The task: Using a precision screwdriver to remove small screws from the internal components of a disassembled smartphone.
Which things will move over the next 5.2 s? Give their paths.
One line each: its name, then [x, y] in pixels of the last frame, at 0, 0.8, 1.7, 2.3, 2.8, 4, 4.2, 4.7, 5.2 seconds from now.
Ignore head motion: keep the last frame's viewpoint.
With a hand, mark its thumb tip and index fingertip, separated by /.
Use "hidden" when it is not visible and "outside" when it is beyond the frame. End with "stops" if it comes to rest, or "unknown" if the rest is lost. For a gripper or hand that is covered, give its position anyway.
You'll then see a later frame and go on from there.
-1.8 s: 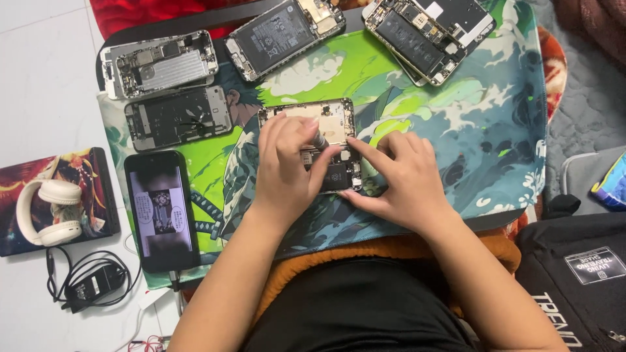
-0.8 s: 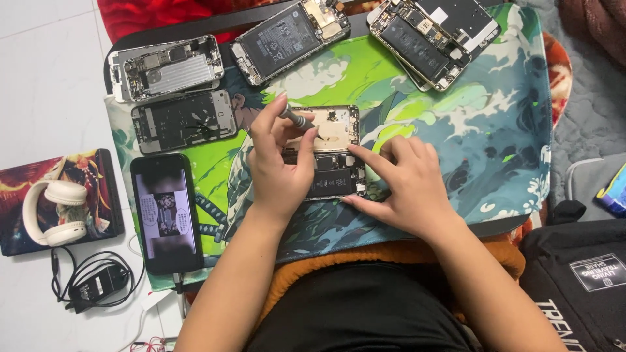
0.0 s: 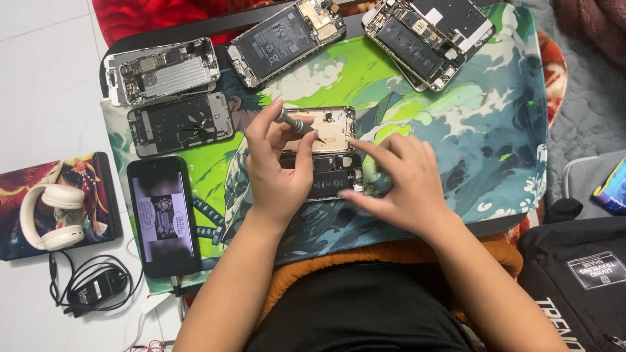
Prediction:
silver precision screwdriver: [296, 124] [317, 146] [318, 146] [339, 165] [346, 169] hidden hidden hidden hidden
left hand: [311, 134]/[279, 100] [335, 156]/[305, 125] [334, 158]/[304, 125] [351, 176]/[334, 146] [353, 179]/[344, 149] [363, 185]/[367, 175] [369, 182]/[365, 166] [368, 188]/[373, 178] [369, 190]/[371, 182]
right hand: [344, 194]/[349, 142] [346, 161]/[347, 157] [345, 162]/[346, 158] [357, 197]/[359, 154] [358, 196]/[358, 156] stops

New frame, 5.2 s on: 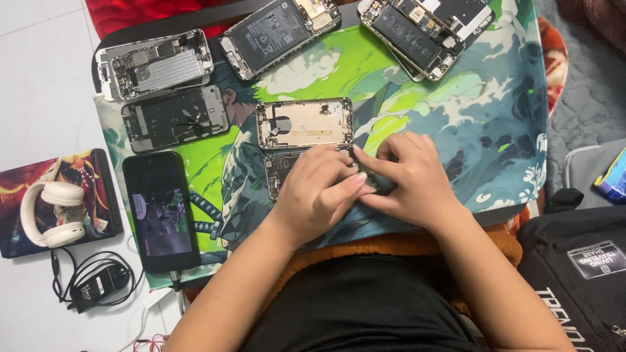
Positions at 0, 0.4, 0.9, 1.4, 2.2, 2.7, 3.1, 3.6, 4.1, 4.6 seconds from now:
silver precision screwdriver: hidden hidden hidden [293, 119] [282, 131] [285, 134] stops
left hand: [364, 185]/[366, 177] [359, 188]/[372, 182] [355, 178]/[352, 158] [307, 128]/[270, 101] [294, 134]/[243, 104] [293, 138]/[248, 108] [295, 139]/[251, 108] stops
right hand: [355, 191]/[354, 155] [355, 189]/[357, 158] [354, 187]/[353, 154] [351, 188]/[351, 152] [328, 164]/[331, 146] [329, 155]/[329, 150] stops

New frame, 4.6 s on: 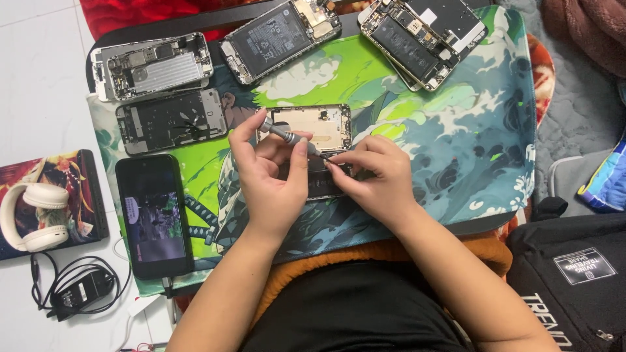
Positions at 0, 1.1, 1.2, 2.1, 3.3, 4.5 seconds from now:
silver precision screwdriver: [293, 139] [286, 143] [286, 143] [302, 157] [304, 158] [272, 137]
left hand: [303, 145]/[262, 112] [299, 151]/[277, 122] [300, 151]/[277, 123] [317, 165]/[290, 137] [317, 166]/[290, 138] [286, 146]/[254, 116]
right hand: [331, 163]/[333, 158] [318, 196]/[321, 164] [318, 197]/[321, 164] [332, 170]/[331, 169] [332, 171]/[332, 170] [321, 189]/[321, 159]

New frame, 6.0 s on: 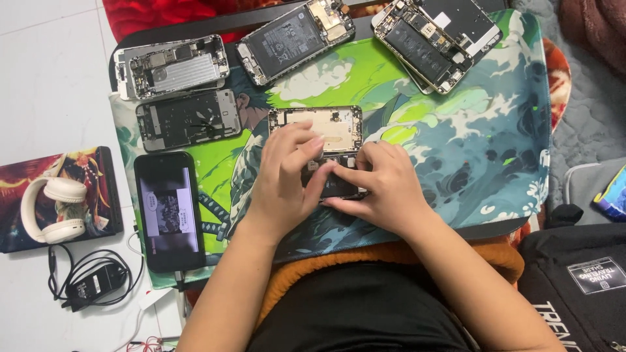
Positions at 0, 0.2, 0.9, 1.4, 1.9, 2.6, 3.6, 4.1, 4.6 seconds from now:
silver precision screwdriver: [318, 154] [315, 155] [315, 153] [310, 151] [312, 155] [311, 152] [312, 130] [312, 142] [314, 144]
left hand: [333, 158]/[322, 138] [324, 157]/[318, 141] [324, 154]/[319, 135] [327, 155]/[307, 135] [326, 156]/[315, 139] [334, 160]/[314, 135] [322, 140]/[299, 104] [330, 154]/[294, 114] [332, 156]/[299, 116]
right hand: [328, 198]/[331, 165] [328, 197]/[331, 164] [328, 196]/[331, 165] [327, 196]/[332, 165] [328, 196]/[331, 164] [329, 197]/[335, 170] [332, 193]/[335, 164] [344, 166]/[340, 160] [345, 166]/[342, 163]

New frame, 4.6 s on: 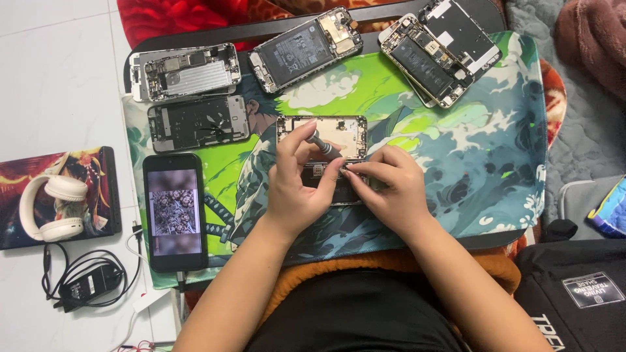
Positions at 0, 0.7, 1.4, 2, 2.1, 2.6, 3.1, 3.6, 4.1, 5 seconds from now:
silver precision screwdriver: [325, 148] [325, 147] [349, 163] [354, 171] [353, 169] [268, 154] [243, 168] [246, 168] [253, 169] [261, 172]
left hand: [341, 160]/[312, 120] [340, 160]/[311, 121] [359, 174]/[347, 141] [359, 184]/[357, 150] [359, 182]/[354, 148] [286, 161]/[240, 132] [261, 174]/[208, 152] [262, 174]/[213, 152] [270, 176]/[226, 153] [274, 180]/[242, 156]
right hand: [352, 170]/[349, 167] [352, 171]/[351, 166] [360, 199]/[368, 160] [367, 203]/[366, 162] [369, 203]/[366, 163] [365, 198]/[365, 162] [363, 197]/[371, 158] [361, 195]/[369, 164] [362, 195]/[371, 162] [360, 195]/[361, 164]

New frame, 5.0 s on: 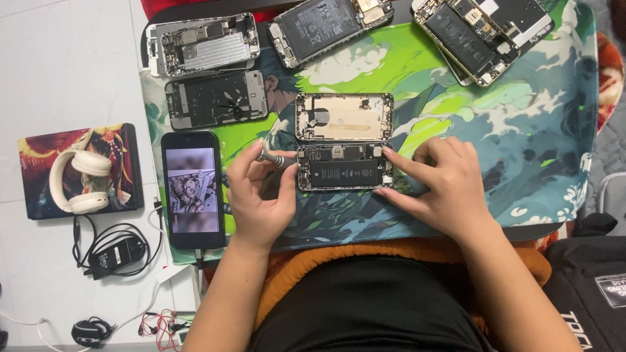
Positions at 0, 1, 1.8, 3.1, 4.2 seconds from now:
silver precision screwdriver: [278, 159] [298, 173] [294, 179] [366, 148] [397, 166]
left hand: [292, 167]/[259, 142] [310, 173]/[297, 166] [295, 195]/[296, 173] [383, 160]/[360, 124] [404, 168]/[408, 149]
right hand: [382, 186]/[385, 153] [380, 187]/[393, 142] [379, 187]/[385, 148] [380, 190]/[390, 146] [382, 184]/[389, 155]

